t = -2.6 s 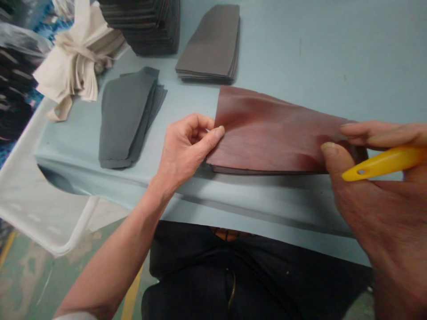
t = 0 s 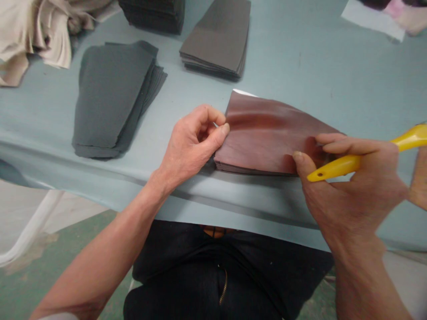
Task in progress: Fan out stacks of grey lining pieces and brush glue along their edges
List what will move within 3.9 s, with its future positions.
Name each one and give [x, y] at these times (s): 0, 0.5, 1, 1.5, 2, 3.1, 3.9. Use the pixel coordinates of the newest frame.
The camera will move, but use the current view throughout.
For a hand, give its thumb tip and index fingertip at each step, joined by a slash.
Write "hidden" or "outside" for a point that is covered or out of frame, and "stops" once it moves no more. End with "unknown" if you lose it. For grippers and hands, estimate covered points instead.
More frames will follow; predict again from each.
yellow-handled glue brush: [394, 146] [404, 133] [379, 132] [380, 131] [386, 130] [306, 110] [309, 108]
reddish-brown leather piece: [274, 135] [269, 136] [268, 138] [286, 131] [282, 135] [272, 130] [257, 140]
left hand: [231, 128]/[222, 134] [225, 130]/[221, 118] [220, 125]/[214, 115] [282, 180]/[280, 145] [267, 144]/[261, 105] [275, 142]/[280, 109] [261, 128]/[258, 93]
right hand: [288, 155]/[322, 145] [290, 153]/[312, 148] [290, 150]/[308, 146] [297, 148]/[310, 145] [301, 149]/[312, 150] [281, 139]/[269, 132] [282, 139]/[269, 134]

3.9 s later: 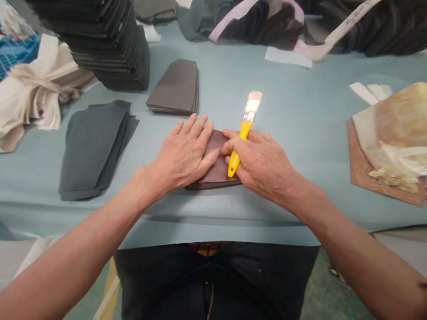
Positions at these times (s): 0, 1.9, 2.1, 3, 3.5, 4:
yellow-handled glue brush: [245, 132] [289, 139] [322, 143] [325, 163] [336, 166] [321, 165]
reddish-brown leather piece: [217, 160] [224, 156] [225, 155] [235, 153] [233, 151] [228, 148]
left hand: [216, 151]/[211, 124] [212, 147]/[203, 122] [198, 135]/[188, 110] [254, 162]/[252, 136] [260, 168]/[259, 141] [262, 182]/[268, 149]
right hand: [233, 157]/[225, 153] [259, 161]/[257, 146] [279, 160]/[283, 144] [281, 174]/[290, 168] [281, 177]/[297, 174] [269, 177]/[279, 179]

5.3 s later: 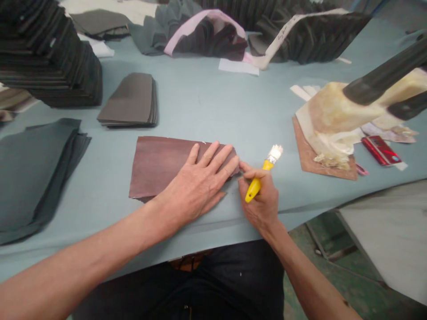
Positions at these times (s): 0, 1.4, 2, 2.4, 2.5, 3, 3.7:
yellow-handled glue brush: [266, 168] [256, 157] [258, 148] [255, 146] [253, 145] [256, 136] [270, 110]
reddish-brown leather piece: [175, 164] [194, 167] [199, 163] [197, 156] [196, 155] [195, 156] [170, 143]
left hand: [220, 188]/[235, 160] [185, 179]/[183, 148] [195, 181]/[190, 147] [190, 176]/[187, 150] [190, 175]/[186, 150] [201, 184]/[187, 148] [148, 171]/[165, 149]
right hand: [239, 178]/[242, 176] [233, 160]/[243, 156] [236, 149]/[246, 144] [232, 141]/[241, 142] [231, 143]/[240, 143] [232, 134]/[242, 129] [215, 98]/[242, 103]

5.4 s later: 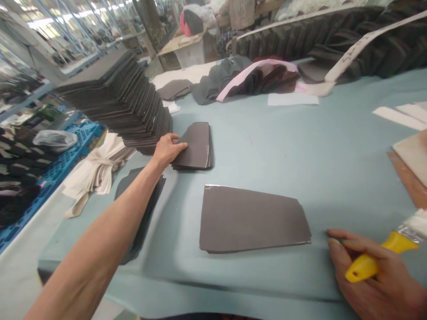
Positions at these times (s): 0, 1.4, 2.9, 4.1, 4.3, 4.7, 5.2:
yellow-handled glue brush: hidden [304, 172] [210, 150] [236, 141] [222, 145] [227, 145] [232, 145]
left hand: [186, 143]/[180, 139] [240, 247]/[241, 232] [236, 229]/[240, 218] stops

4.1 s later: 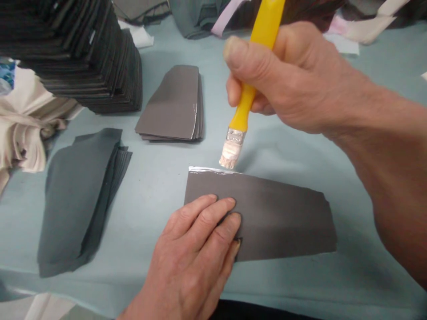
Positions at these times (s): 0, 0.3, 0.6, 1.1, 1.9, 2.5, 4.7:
yellow-handled glue brush: [251, 87] [222, 91] [231, 95] [241, 97] [287, 101] [324, 103] hidden
left hand: [230, 236]/[239, 219] [232, 237]/[239, 220] [230, 236]/[238, 219] [232, 235]/[240, 220] [226, 234]/[241, 220] [223, 232]/[240, 219] [220, 241]/[234, 234]
right hand: [211, 54]/[228, 110] [188, 56]/[204, 120] [193, 83]/[216, 128] [202, 83]/[225, 126] [246, 88]/[265, 132] [284, 91]/[294, 136] unknown

